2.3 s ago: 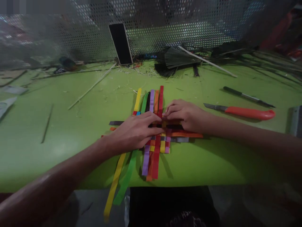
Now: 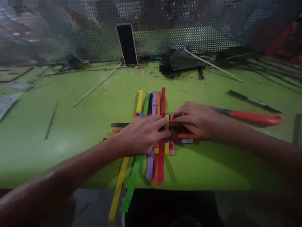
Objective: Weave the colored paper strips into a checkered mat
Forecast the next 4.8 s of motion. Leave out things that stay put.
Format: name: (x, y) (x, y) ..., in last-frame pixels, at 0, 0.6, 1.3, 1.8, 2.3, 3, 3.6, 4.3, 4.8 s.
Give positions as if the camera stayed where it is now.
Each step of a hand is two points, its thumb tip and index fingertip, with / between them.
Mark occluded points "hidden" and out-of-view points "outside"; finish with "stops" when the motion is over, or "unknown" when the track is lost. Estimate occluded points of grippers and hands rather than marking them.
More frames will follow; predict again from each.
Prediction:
woven colored paper mat: (154, 133) (154, 133) (155, 133) (154, 133) (154, 131) (152, 135) stops
left hand: (161, 133)/(170, 132) (162, 134)/(162, 136) (160, 134)/(171, 132) (160, 135)/(167, 134) (149, 122)/(162, 122) (143, 181)/(153, 167) (146, 165)/(159, 157) (163, 151)/(161, 148) (164, 148)/(162, 153)
right hand: (177, 123)/(170, 123) (177, 119)/(169, 116) (176, 120)/(164, 117) (170, 117)/(166, 120) (166, 118)/(167, 121) (170, 125)/(177, 129) (162, 140)/(164, 139) (163, 143)/(167, 136) (166, 139)/(164, 132)

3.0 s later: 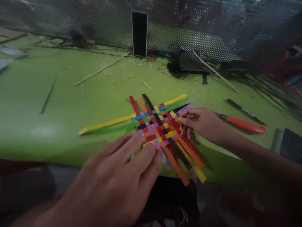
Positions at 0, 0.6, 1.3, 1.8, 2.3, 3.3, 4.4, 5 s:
left hand: (151, 161)/(157, 153) (147, 152)/(159, 147) (164, 143)/(161, 140) (164, 140)/(161, 144) (163, 140)/(161, 145) (162, 140)/(162, 138) (167, 140)/(164, 143) (166, 140)/(163, 145)
right hand: (174, 119)/(179, 124) (165, 132)/(166, 132) (166, 134)/(169, 130) (169, 131)/(167, 125) (172, 135)/(170, 130) (164, 138)/(162, 135) (170, 139)/(167, 134) (168, 137)/(168, 134)

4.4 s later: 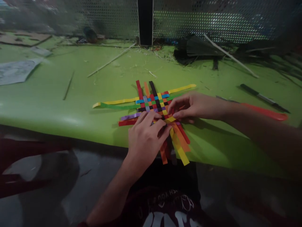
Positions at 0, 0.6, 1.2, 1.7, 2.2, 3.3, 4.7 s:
left hand: (169, 123)/(166, 127) (168, 124)/(165, 129) (167, 125)/(163, 129) (162, 127)/(166, 124) (157, 126)/(165, 124) (152, 127)/(162, 124) (154, 123)/(157, 124)
right hand: (170, 120)/(169, 117) (170, 120)/(170, 118) (170, 118)/(169, 118) (173, 117)/(178, 119) (168, 113)/(177, 120) (169, 120)/(172, 125) (179, 127)/(170, 124)

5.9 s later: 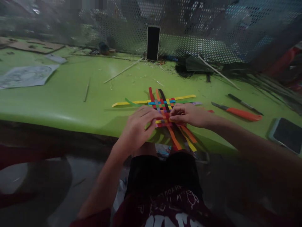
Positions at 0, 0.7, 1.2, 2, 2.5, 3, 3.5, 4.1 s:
left hand: (158, 119)/(165, 118) (163, 127)/(161, 128) (163, 127)/(161, 128) (163, 127)/(165, 124) (162, 127)/(167, 123) (163, 127)/(166, 122) (173, 124)/(172, 123) (176, 125)/(175, 126)
right hand: (169, 118)/(172, 120) (171, 120)/(174, 122) (169, 122)/(175, 122) (174, 120)/(174, 123) (191, 123)/(178, 123) (186, 124)/(174, 122) (188, 128)/(184, 129) (189, 125)/(185, 127)

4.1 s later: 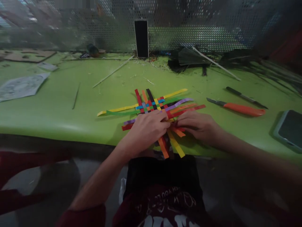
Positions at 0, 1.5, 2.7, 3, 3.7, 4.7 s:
woven colored paper mat: (154, 114) (154, 114) (158, 81) (153, 68) (163, 113) (168, 115)
left hand: (166, 127)/(166, 128) (161, 125)/(170, 122) (81, 80)/(83, 76) (90, 101)/(95, 99) (138, 114)/(144, 112) (172, 110)/(171, 106)
right hand: (179, 127)/(175, 128) (171, 118)/(173, 119) (169, 80)/(171, 82) (177, 56)/(179, 58) (174, 95)/(179, 92) (184, 97)/(178, 95)

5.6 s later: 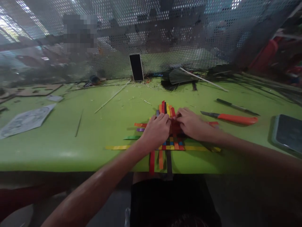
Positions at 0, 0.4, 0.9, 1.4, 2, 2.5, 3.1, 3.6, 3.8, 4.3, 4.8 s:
woven colored paper mat: (167, 131) (167, 131) (167, 131) (166, 130) (166, 130) (166, 132) (168, 115) (143, 91) (148, 120) (153, 134) (150, 137)
left hand: (168, 126)/(168, 124) (169, 126)/(169, 125) (169, 125)/(168, 123) (169, 126)/(167, 127) (169, 126)/(169, 125) (167, 147)/(169, 138) (155, 120)/(154, 125) unknown
right hand: (180, 121)/(177, 127) (178, 122)/(174, 126) (180, 121)/(178, 124) (177, 120)/(177, 124) (177, 121)/(175, 124) (175, 117)/(172, 118) (178, 110)/(175, 110) (195, 76)/(180, 81) (177, 116)/(169, 111) (180, 136)/(174, 136) (175, 147)/(171, 150)

